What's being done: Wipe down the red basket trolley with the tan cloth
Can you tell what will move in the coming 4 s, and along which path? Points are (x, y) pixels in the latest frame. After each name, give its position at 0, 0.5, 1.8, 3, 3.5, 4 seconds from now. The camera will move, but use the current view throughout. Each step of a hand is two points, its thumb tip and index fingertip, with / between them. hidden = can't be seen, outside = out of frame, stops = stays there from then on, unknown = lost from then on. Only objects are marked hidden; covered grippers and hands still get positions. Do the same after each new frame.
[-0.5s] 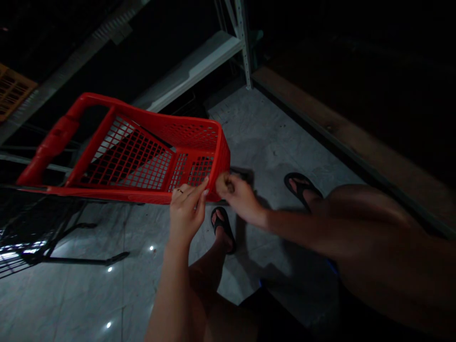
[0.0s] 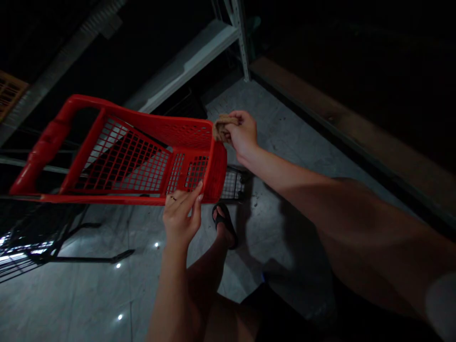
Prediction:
red basket trolley: (139, 157) (138, 160) (135, 164) (128, 167) (141, 156) (143, 167)
tan cloth: (222, 184) (220, 187) (227, 150) (225, 179) (241, 141) (245, 97)
left hand: (200, 195)/(205, 183) (197, 197)/(204, 185) (202, 199)/(209, 186) (202, 169)/(208, 155) (172, 158)/(170, 155) (177, 156)/(175, 156)

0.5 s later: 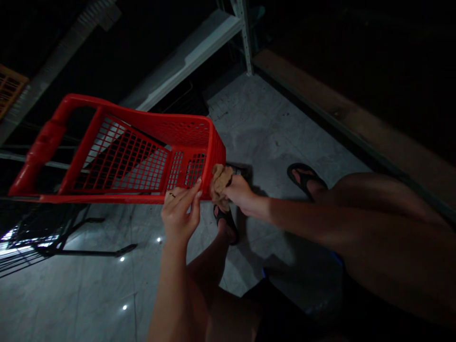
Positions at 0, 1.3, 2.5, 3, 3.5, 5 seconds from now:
red basket trolley: (139, 157) (136, 160) (129, 164) (143, 153) (145, 164) (143, 162)
tan cloth: (221, 184) (229, 147) (227, 176) (243, 139) (248, 93) (240, 107)
left hand: (198, 194)/(205, 182) (203, 196)/(210, 184) (203, 166)/(210, 152) (173, 155)/(171, 152) (178, 153)/(177, 153) (166, 171)/(178, 160)
right hand: (219, 190)/(217, 185) (232, 159)/(228, 153) (224, 178)/(231, 172) (237, 146)/(243, 137) (238, 114)/(238, 104) (233, 114)/(240, 104)

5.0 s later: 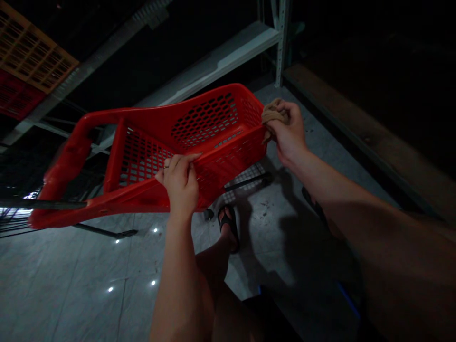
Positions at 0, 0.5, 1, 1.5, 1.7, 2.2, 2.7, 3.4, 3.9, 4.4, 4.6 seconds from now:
red basket trolley: (171, 154) (163, 159) (158, 155) (151, 159) (142, 164) (138, 167) (142, 163) (142, 163) (135, 164) stops
tan cloth: (274, 115) (273, 119) (234, 134) (222, 146) (215, 159) (207, 169) (223, 178) (240, 166) (250, 158) (251, 141) (257, 144)
left hand: (190, 166)/(202, 157) (193, 167)/(205, 160) (191, 166)/(197, 150) (182, 161)/(181, 167) (179, 160)/(180, 165) (175, 163)/(179, 166) (175, 164)/(178, 165) (173, 165)/(178, 167) stops
right hand: (265, 121)/(274, 112) (261, 133)/(262, 126) (233, 151)/(225, 146) (226, 160)/(218, 146) (211, 171)/(202, 161) (211, 174)/(204, 171) (224, 185)/(219, 187) (240, 173)/(234, 170) (247, 169)/(245, 169) (252, 153)/(248, 148) (256, 159)/(254, 154)

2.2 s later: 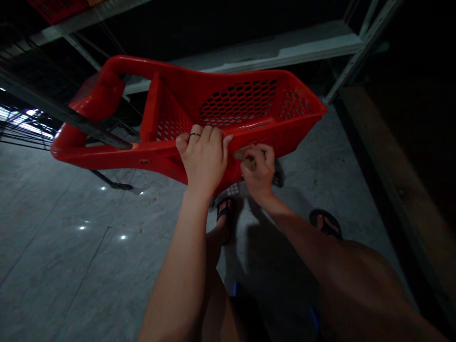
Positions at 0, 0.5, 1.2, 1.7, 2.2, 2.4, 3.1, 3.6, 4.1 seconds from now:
red basket trolley: (194, 123) (198, 121) (198, 121) (192, 119) (190, 122) (192, 124) (201, 131) (215, 133) (244, 140)
tan cloth: (246, 156) (250, 172) (273, 167) (286, 162) (301, 146) (301, 152) (276, 182) (266, 147) hidden
left hand: (230, 136)/(226, 141) (229, 137)/(226, 140) (226, 138)/(225, 143) (228, 139)/(226, 143) (229, 139)/(228, 143) (229, 139)/(227, 144) (231, 140)/(232, 144) (273, 165)/(272, 123) unknown
right hand: (247, 163)/(243, 157) (248, 179)/(241, 179) (270, 173)/(266, 169) (278, 172)/(275, 171) (295, 159)/(294, 152) (293, 167)/(292, 161) (276, 179)/(280, 178) (281, 137)/(257, 134) (247, 184)/(239, 174)

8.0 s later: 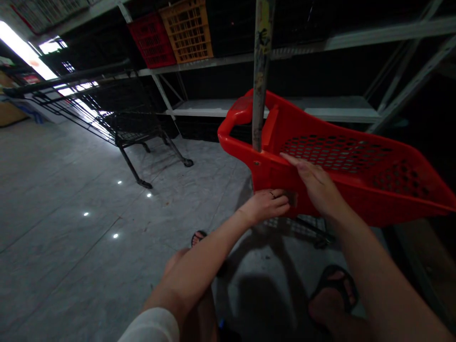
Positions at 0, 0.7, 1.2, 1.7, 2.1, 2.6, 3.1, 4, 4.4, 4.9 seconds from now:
red basket trolley: (324, 166) (328, 174) (343, 176) (346, 179) (343, 177) (345, 175) (350, 173) (339, 167) (363, 174) (402, 175)
tan cloth: (291, 199) (270, 214) (272, 205) (261, 202) (258, 197) (253, 187) (236, 162) (272, 135) (380, 168) (392, 185)
left hand: (285, 203)/(284, 205) (268, 217)/(265, 221) (281, 210)/(292, 207) (269, 209)/(289, 206) (269, 234)/(279, 235) (285, 189)/(308, 175) (237, 161)/(246, 142) (266, 143)/(285, 117) (359, 166)/(402, 147) (356, 173)/(408, 151)
right hand: (296, 161)/(276, 155) (307, 170)/(283, 160) (327, 174)/(293, 166) (334, 178)/(296, 168) (334, 176)/(297, 171) (339, 170)/(300, 169) (353, 167)/(306, 173) (426, 192)/(391, 176) outside/(427, 192) outside/(439, 164)

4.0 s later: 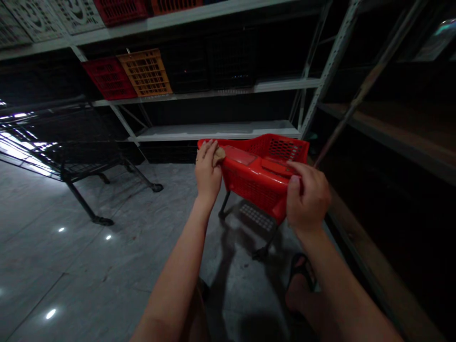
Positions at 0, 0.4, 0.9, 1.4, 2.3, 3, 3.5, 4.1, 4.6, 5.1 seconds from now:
red basket trolley: (258, 171) (273, 173) (286, 171) (285, 168) (277, 175) (278, 176) (276, 172) (283, 169) (282, 162) (275, 161)
tan cloth: (218, 155) (276, 169) (281, 177) (268, 168) (310, 160) (327, 168) (295, 168) (390, 163) (302, 185) (297, 185)
left hand: (215, 161)/(223, 142) (267, 169)/(282, 155) (265, 173)/(281, 158) (267, 179)/(264, 140) (260, 192)/(255, 171) (266, 196)/(252, 175) (254, 186)/(243, 169) (267, 184)/(252, 167) (271, 181)/(268, 164) (266, 173)/(270, 172)
right hand: (290, 178)/(280, 172) (316, 167)/(302, 179) (317, 163)/(299, 162) (274, 169)/(270, 145) (306, 159)/(303, 151) (326, 164)/(315, 160) (293, 180)/(292, 173) (387, 174)/(401, 169) (296, 185)/(301, 185) (289, 186)/(294, 184)

